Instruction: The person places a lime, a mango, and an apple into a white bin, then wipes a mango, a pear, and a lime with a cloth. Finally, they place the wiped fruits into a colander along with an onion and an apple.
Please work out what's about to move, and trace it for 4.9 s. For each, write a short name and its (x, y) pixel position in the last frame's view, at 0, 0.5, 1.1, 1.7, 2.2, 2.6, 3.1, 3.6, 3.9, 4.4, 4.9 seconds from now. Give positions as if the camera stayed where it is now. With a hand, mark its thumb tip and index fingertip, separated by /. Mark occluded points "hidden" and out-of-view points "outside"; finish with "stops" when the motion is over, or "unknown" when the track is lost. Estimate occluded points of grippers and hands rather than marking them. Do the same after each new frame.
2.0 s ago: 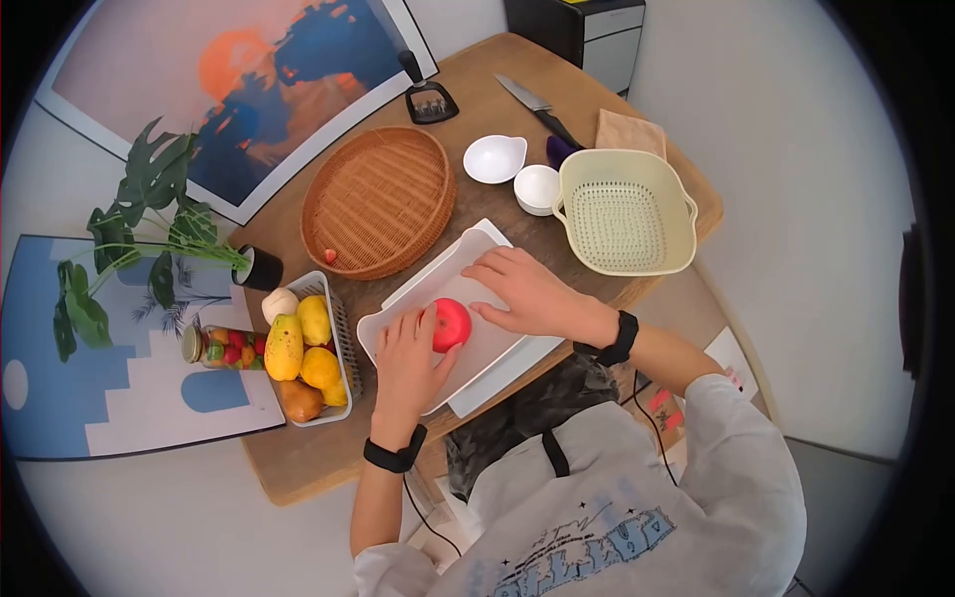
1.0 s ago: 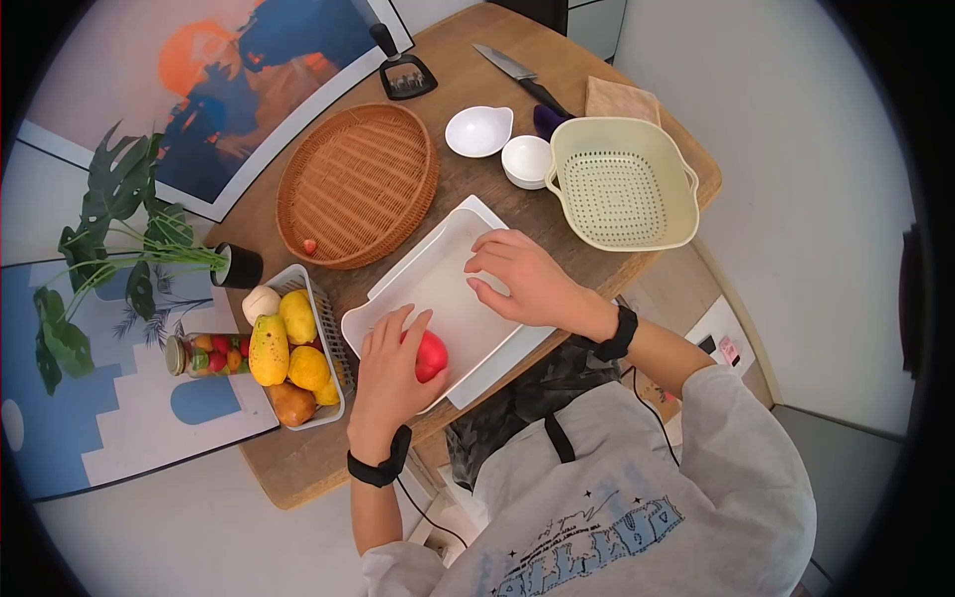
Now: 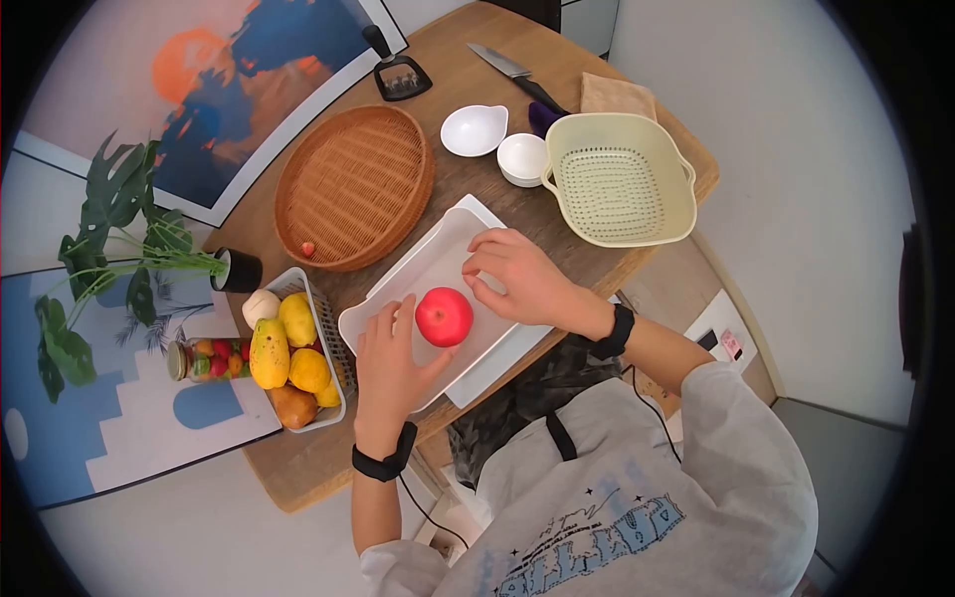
red apple: (443, 316) (444, 314) (457, 301) (448, 299) (433, 301) (446, 320) (447, 321) (459, 319) (469, 310) (438, 285) (431, 285)
left hand: (449, 347)/(413, 296) (438, 352)/(423, 296) (442, 351)/(429, 317) (441, 347)/(420, 316) (439, 345)/(421, 323) (442, 347)/(418, 325) (448, 353)/(427, 325) (449, 355)/(435, 306) (443, 348)/(428, 304) (441, 346)/(417, 299) (441, 347)/(415, 297)

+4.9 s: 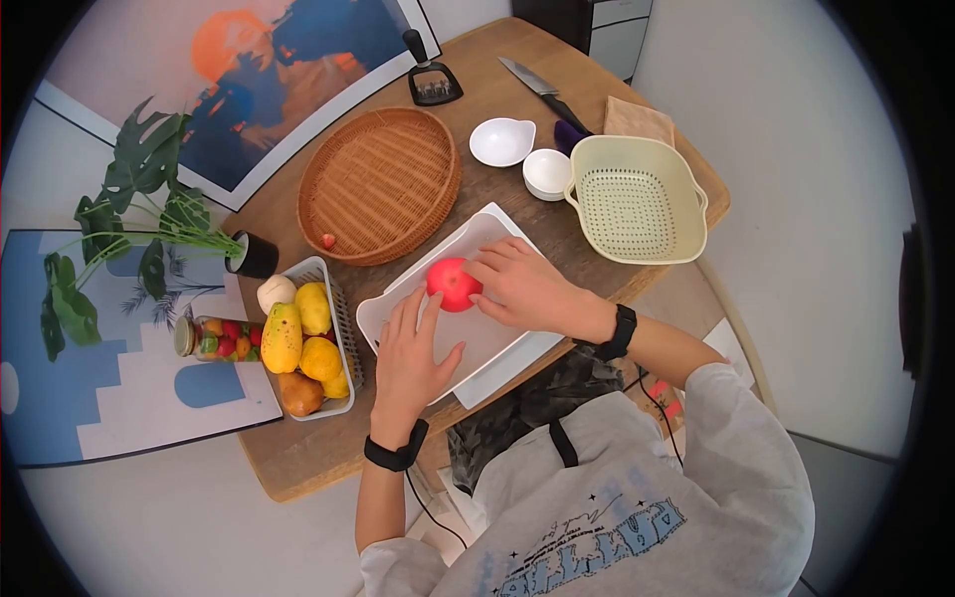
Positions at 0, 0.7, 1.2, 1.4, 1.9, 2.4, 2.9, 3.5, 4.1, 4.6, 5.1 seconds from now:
red apple: (454, 284) (441, 324) (446, 335) (450, 338) (453, 324) (466, 338) (461, 339) (473, 335) (481, 313) (472, 297) (451, 288)
left hand: (457, 345)/(438, 294) (456, 346)/(443, 303) (462, 348)/(440, 302) (466, 352)/(441, 301) (463, 347)/(439, 299) (467, 350)/(441, 306) (461, 350)/(442, 304) (455, 356)/(450, 308) (457, 351)/(448, 306) (456, 350)/(447, 317) (455, 345)/(441, 329)
right hand: (479, 299)/(468, 271) (476, 310)/(468, 285) (475, 307)/(472, 288) (475, 306)/(473, 291) (477, 319)/(482, 309) (477, 316)/(466, 293) (478, 312)/(475, 297) (479, 313)/(480, 301) (469, 302)/(470, 283) (476, 300)/(481, 287) (472, 303)/(472, 283)

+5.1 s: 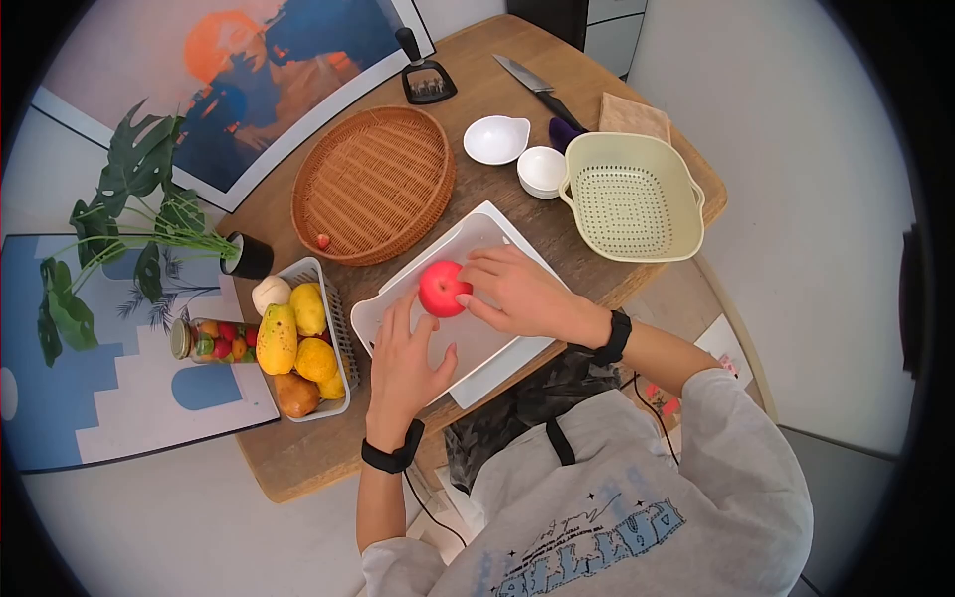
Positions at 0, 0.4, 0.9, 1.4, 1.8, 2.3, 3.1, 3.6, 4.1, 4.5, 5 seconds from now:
red apple: (445, 288) (452, 319) (453, 321) (435, 332) (435, 337) (430, 344) (438, 356) (437, 357) (444, 353) stops
left hand: (449, 345)/(435, 329) (449, 346)/(435, 325) (453, 346)/(436, 301) (453, 347)/(433, 300) (447, 350)/(437, 300) (442, 353)/(434, 301) (435, 352)/(435, 309) (435, 350)/(434, 311) (440, 346)/(434, 309) (442, 348)/(436, 315) (447, 348)/(437, 323)
right hand: (466, 303)/(466, 283) (464, 310)/(471, 294) (467, 315)/(474, 300) (466, 313)/(466, 292) stops

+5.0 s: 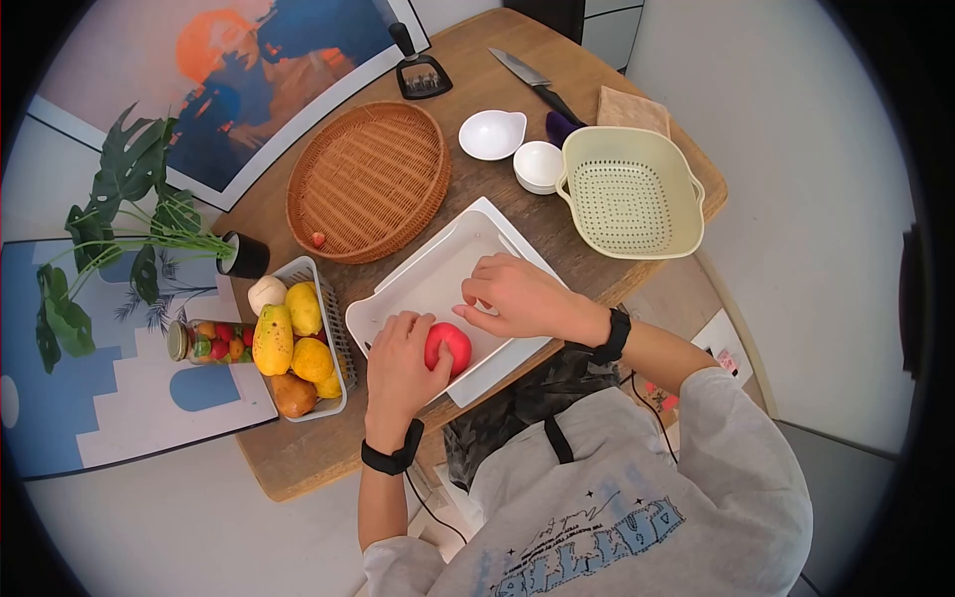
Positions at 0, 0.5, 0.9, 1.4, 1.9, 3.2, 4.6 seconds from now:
red apple: (445, 349) (451, 342) (450, 337) (447, 328) (448, 324) (454, 332) (443, 339)
left hand: (442, 348)/(432, 322) (465, 351)/(435, 321) (466, 352)/(438, 317) (459, 348)/(434, 306) (457, 347)/(429, 304) (458, 350)/(426, 304) (450, 342)/(422, 303)
right hand: (460, 314)/(482, 307) (461, 311)/(478, 303) (463, 310)/(477, 303) (464, 310)/(479, 303) (465, 324)/(464, 306) (462, 311)/(456, 283) (468, 350)/(478, 330)

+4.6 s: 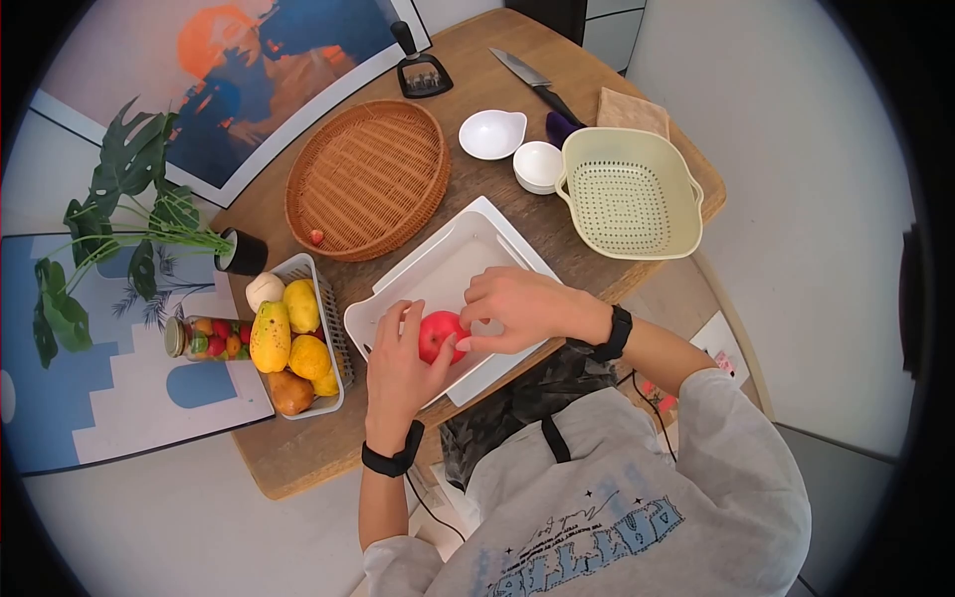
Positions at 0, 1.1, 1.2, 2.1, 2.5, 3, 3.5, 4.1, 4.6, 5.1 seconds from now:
red apple: (442, 337) (485, 303) (486, 299) (517, 299) (519, 296) (515, 293) (512, 291) (519, 285) (519, 282) (509, 281)
small red strawberry: (316, 236) (316, 236) (316, 236) (317, 233) (319, 229) (404, 244) (471, 244) (496, 250) stops
left hand: (448, 340)/(421, 301) (457, 359)/(435, 315) (457, 359)/(435, 318) (458, 352)/(434, 318) (457, 350)/(433, 321) (485, 347)/(464, 300) (483, 343)/(479, 297) (498, 334)/(500, 290) (506, 330)/(502, 280) (500, 326)/(494, 277)
right hand: (467, 349)/(476, 328) (459, 323)/(452, 308) (445, 328)/(434, 313) (326, 237)/(313, 230) (318, 233)/(320, 225) (411, 256)/(400, 239) (480, 258)/(470, 240) (500, 265)/(488, 245) stops

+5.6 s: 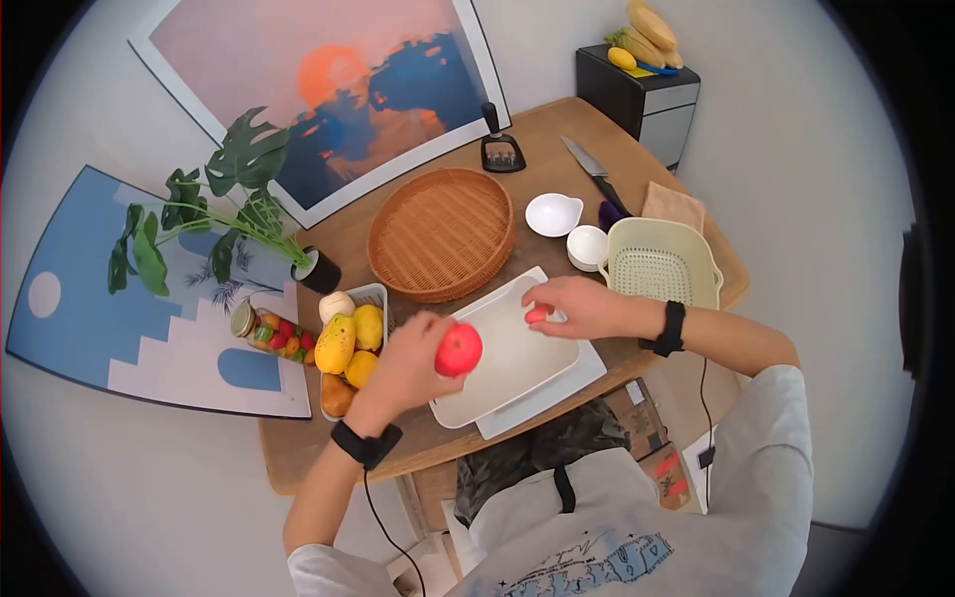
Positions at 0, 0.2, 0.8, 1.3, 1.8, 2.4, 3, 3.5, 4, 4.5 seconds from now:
red apple: (457, 348) (447, 355) (408, 240) (425, 200) stops
small red strawberry: (536, 315) (534, 338) (519, 354) (515, 349) (518, 345) (516, 341) (513, 337) (484, 251) (412, 192) hidden
left hand: (460, 370)/(451, 318) (463, 379)/(452, 331) (428, 272)/(394, 218) (462, 373)/(459, 369) (483, 380)/(473, 389) stops
right hand: (537, 329)/(534, 312) (537, 350)/(535, 333) (521, 362)/(524, 348) (517, 357)/(517, 345) (519, 348)/(514, 341) (526, 340)/(502, 335) (519, 343)/(508, 337) (491, 277)/(479, 265) (539, 318)/(538, 281) (563, 330)/(557, 307)

